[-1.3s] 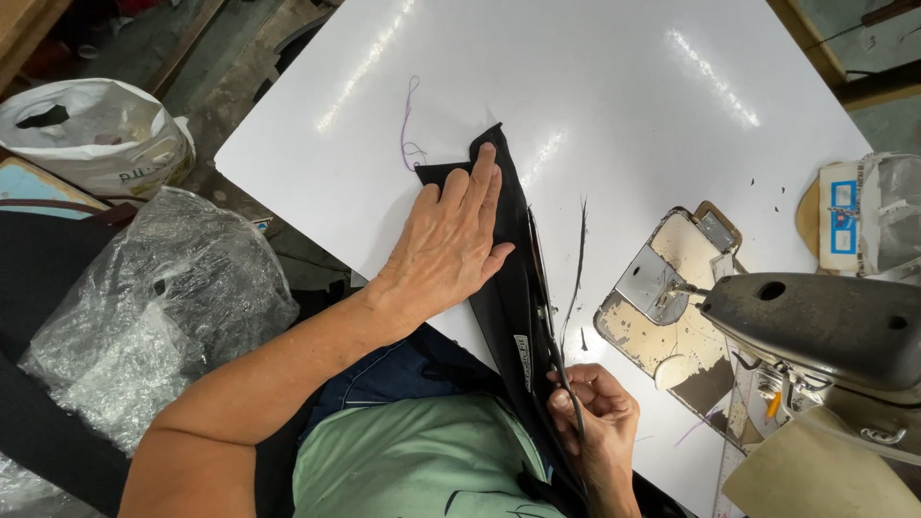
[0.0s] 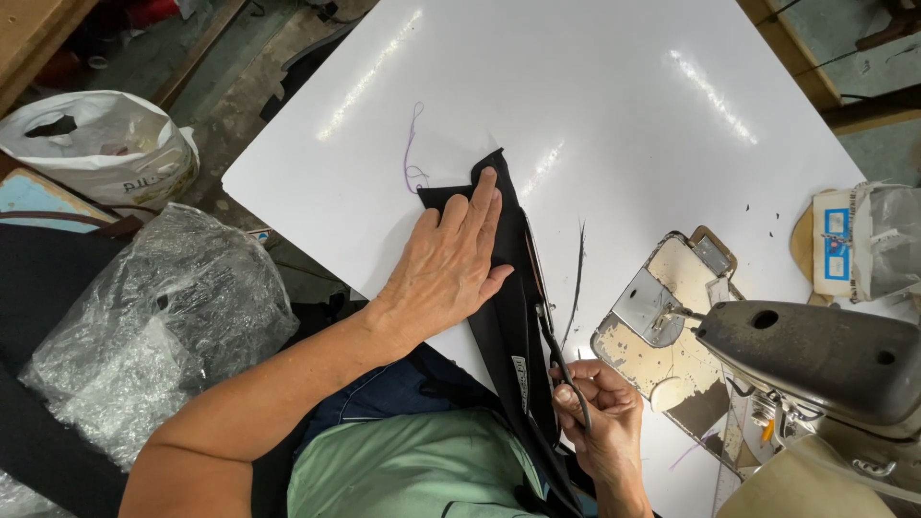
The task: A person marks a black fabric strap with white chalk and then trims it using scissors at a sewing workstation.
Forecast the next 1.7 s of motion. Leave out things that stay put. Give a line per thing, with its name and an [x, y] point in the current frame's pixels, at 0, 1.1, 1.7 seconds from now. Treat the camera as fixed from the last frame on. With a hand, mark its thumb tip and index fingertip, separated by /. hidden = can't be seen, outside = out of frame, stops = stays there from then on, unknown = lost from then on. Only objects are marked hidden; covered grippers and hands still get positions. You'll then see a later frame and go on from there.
large black-handled scissors: [548, 319] [548, 287] [549, 277]
right hand: [557, 388]/[556, 374] [565, 351]/[563, 341] [575, 344]/[566, 334]

